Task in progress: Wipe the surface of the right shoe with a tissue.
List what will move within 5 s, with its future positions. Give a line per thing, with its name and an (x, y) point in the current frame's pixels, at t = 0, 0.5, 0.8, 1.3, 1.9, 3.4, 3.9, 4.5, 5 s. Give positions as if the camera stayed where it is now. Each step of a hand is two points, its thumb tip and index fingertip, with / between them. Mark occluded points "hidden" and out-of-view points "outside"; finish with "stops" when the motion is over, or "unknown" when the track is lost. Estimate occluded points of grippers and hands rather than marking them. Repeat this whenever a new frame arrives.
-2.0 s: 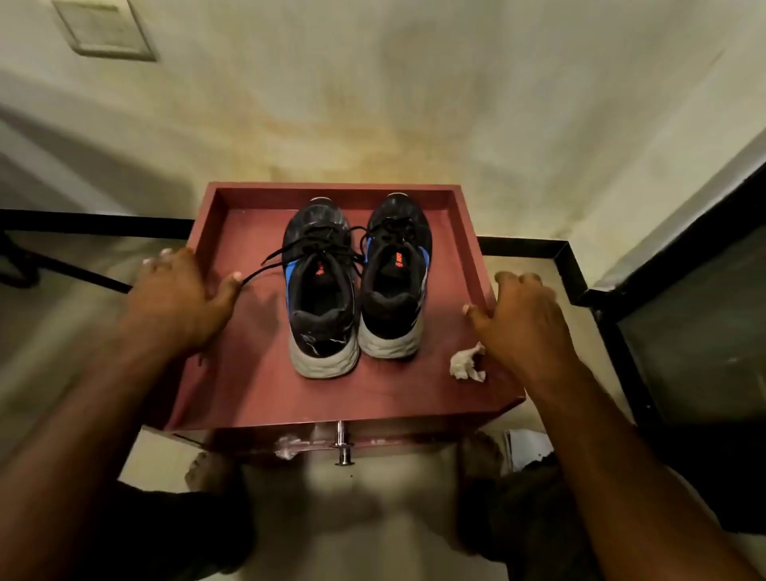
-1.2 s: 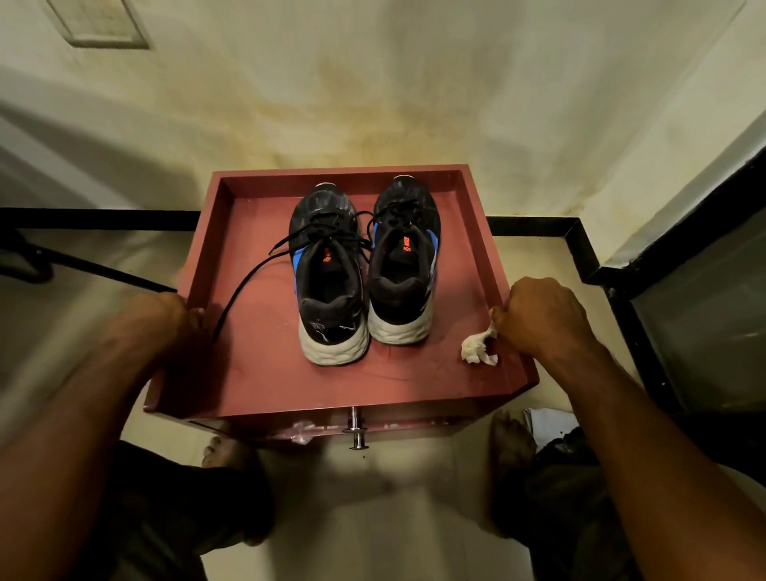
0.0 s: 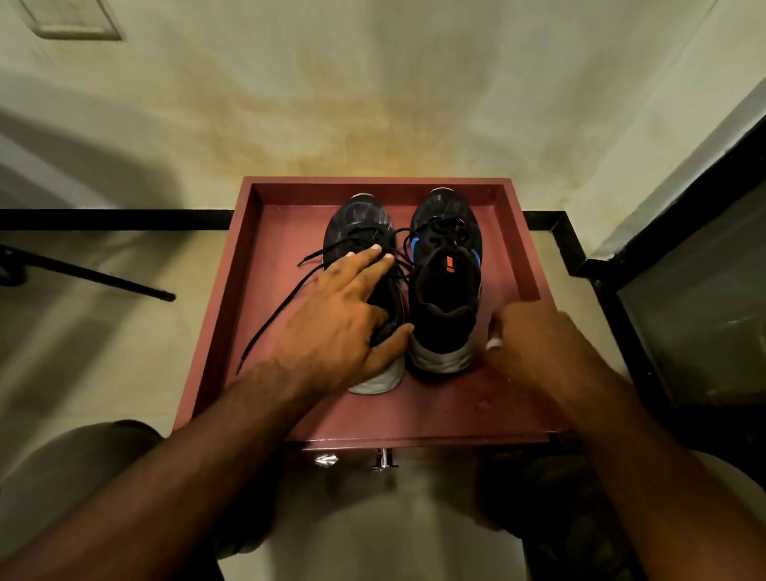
black sneaker with blue swoosh: (444, 281) (444, 281) (436, 311) (436, 316) (441, 318) (438, 326) stops
crumpled white tissue: (494, 343) (452, 281) (441, 298) (455, 310) (470, 256) (471, 305) (473, 304) (482, 236) (483, 263)
left hand: (409, 331)/(375, 339) (391, 322)/(356, 333) (396, 330)/(356, 344) (404, 312)/(360, 336) (443, 343)/(404, 349) (448, 400)/(406, 370) stops
right hand: (495, 346)/(502, 342) (450, 297)/(449, 301) (431, 343)/(435, 341) (462, 296)/(450, 286) (489, 251)/(488, 244) (467, 299)/(461, 294) (475, 295)/(464, 291) (485, 233)/(483, 227) (487, 257)/(482, 251)

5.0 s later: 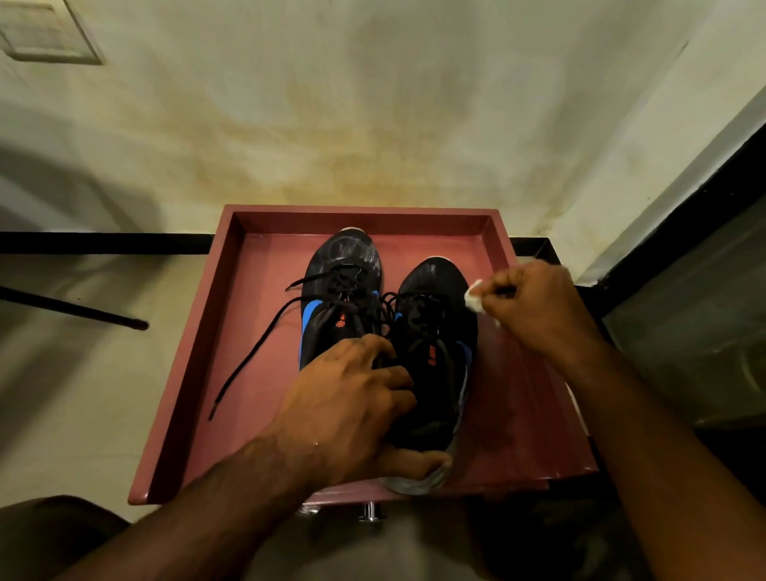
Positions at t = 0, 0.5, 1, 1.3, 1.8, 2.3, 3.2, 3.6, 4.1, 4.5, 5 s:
black sneaker with blue swoosh: (431, 369) (397, 367) (417, 344) (401, 336) (405, 334) (402, 334) (406, 318) (413, 335) (399, 332) stops
black sneaker with blue swoosh: (341, 323) (332, 300) (277, 321) stops
crumpled white tissue: (474, 298) (467, 310) (465, 305) (425, 360) (423, 346) (434, 336) (460, 316) (447, 318) (406, 355) (390, 349) (400, 381)
left hand: (445, 454)/(398, 416) (343, 436)/(336, 403) (404, 423)/(386, 367) (399, 414)/(378, 379) (407, 394)/(359, 391) (408, 397)/(363, 388) (397, 370)/(377, 365) (398, 401)/(373, 397) (409, 415)/(364, 397) (409, 419)/(371, 390) (398, 407)/(358, 391)
right hand: (479, 293)/(474, 287) (470, 308)/(467, 299) (462, 303)/(460, 303) (427, 356)/(428, 354) (424, 352)/(429, 351) (429, 337)/(435, 340) (465, 310)/(464, 303) (446, 320)/(445, 314) (400, 352)/(398, 340) (395, 362)/(382, 339) (401, 398)/(396, 377)

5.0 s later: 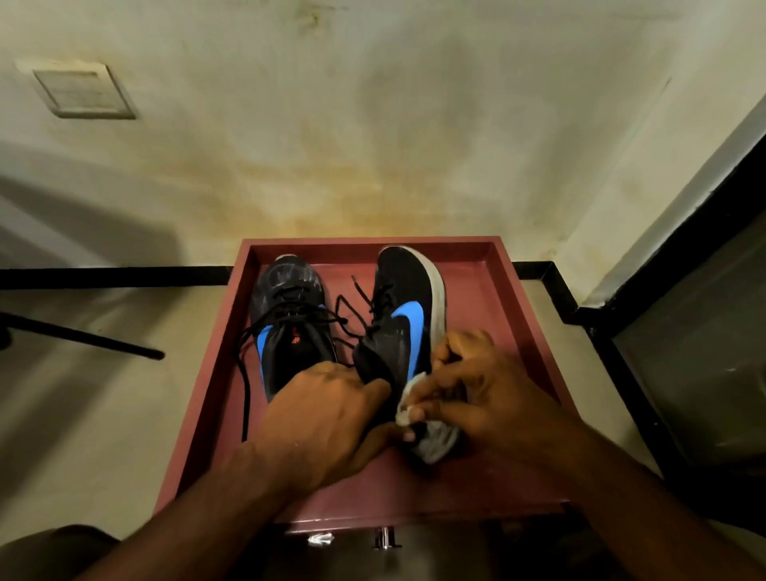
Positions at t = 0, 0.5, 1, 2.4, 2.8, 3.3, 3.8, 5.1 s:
black sneaker with blue swoosh: (407, 349) (389, 343) (431, 377) (442, 379) (436, 381) (430, 384) (432, 390) (442, 396)
crumpled white tissue: (410, 401) (396, 395) (412, 349) (445, 348) (441, 340) (424, 352) (428, 340) (429, 365)
left hand: (409, 427)/(369, 413) (399, 421)/(359, 405) (404, 445)/(372, 419) (407, 368)/(408, 321) (396, 356)/(385, 339) (381, 373)/(386, 353) (380, 378)/(383, 358) (406, 365)/(371, 377)
right hand: (411, 417)/(406, 397) (400, 407)/(392, 385) (407, 353)/(414, 341) (435, 353)/(434, 330) (446, 347)/(436, 334) (431, 366)/(428, 346) (437, 348)/(440, 337) (441, 364)/(426, 354)

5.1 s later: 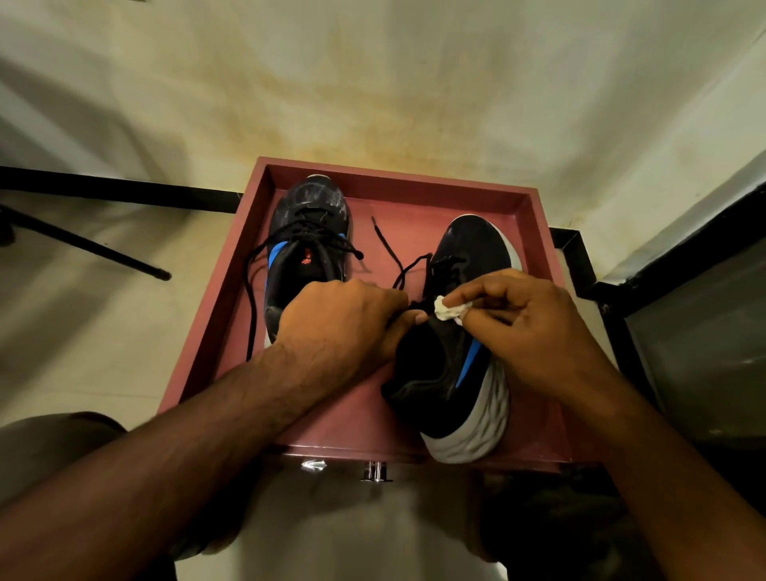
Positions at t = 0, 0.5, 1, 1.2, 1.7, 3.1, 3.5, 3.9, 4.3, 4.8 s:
black sneaker with blue swoosh: (460, 343) (455, 339) (439, 326) (437, 327) (442, 330) (441, 325) (444, 326) (455, 333) (449, 331) (443, 334)
crumpled white tissue: (450, 310) (454, 295) (403, 382) (395, 388) (443, 335) (420, 311) (420, 312) (440, 301) (441, 300) (422, 329)
left hand: (425, 307)/(387, 315) (443, 329)/(412, 337) (410, 329)/(404, 359) (416, 327)/(400, 359) (428, 327)/(415, 342) (416, 329)/(414, 313) (422, 328)/(421, 317) (436, 333)/(434, 320) (428, 334)/(426, 324) (420, 341)/(419, 329)
right hand: (462, 311)/(448, 298) (458, 298)/(451, 275) (422, 397)/(408, 383) (413, 408)/(397, 393) (451, 339)/(443, 323) (424, 304)/(422, 290) (427, 310)/(425, 300) (450, 295)/(443, 287) (451, 307)/(447, 295) (435, 336)/(428, 319)

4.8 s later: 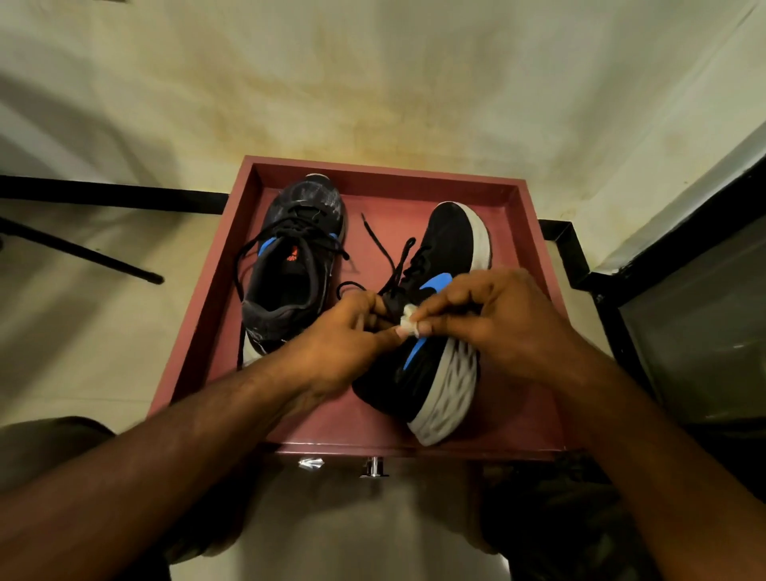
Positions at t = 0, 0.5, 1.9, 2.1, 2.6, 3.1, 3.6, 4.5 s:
black sneaker with blue swoosh: (431, 326) (430, 322) (436, 315) (453, 313) (456, 312) (442, 305) (447, 311) (424, 398)
crumpled white tissue: (409, 321) (459, 237) (385, 360) (438, 306) (459, 285) (496, 292) (504, 299) (493, 295)
left hand: (409, 333)/(408, 322) (404, 326)/(409, 320) (391, 338)/(407, 330) (403, 320)/(405, 317) (407, 348)/(415, 356) (440, 375)/(411, 330) (449, 377)/(419, 336) (417, 373)/(430, 336)
right hand: (422, 328)/(415, 311) (465, 244)/(465, 218) (384, 378)/(386, 366) (435, 306)/(442, 295) (461, 279)/(466, 277) (490, 276)/(477, 286) (489, 299)/(472, 308) (490, 279)/(489, 277)

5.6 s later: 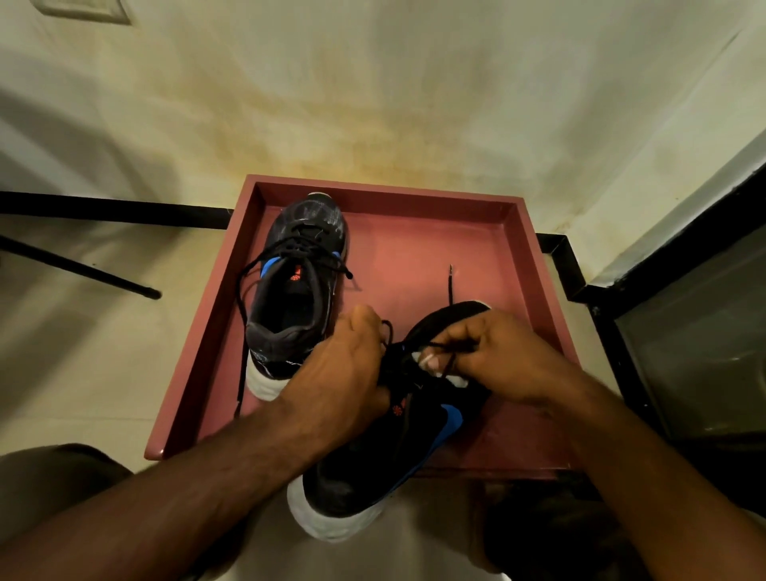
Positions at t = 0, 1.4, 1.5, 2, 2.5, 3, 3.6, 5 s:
black sneaker with blue swoosh: (393, 418) (390, 421) (389, 419) (391, 419) (427, 373) (430, 385) (432, 384) (415, 390)
crumpled white tissue: (431, 363) (416, 356) (416, 343) (426, 340) (499, 279) (490, 283) (444, 316) (446, 317)
left hand: (390, 375)/(381, 331) (395, 408)/(400, 361) (395, 407)/(398, 360) (399, 406)/(402, 356) (409, 374)/(418, 318) (444, 403)/(445, 314) (430, 404)/(465, 335) (407, 392)/(434, 348)
right hand: (432, 363)/(427, 357) (418, 375)/(415, 366) (431, 361)/(426, 354) (442, 347)/(436, 339) (517, 269)/(509, 261) (488, 280)/(490, 269) (444, 320)/(443, 315) (451, 312)/(451, 312)

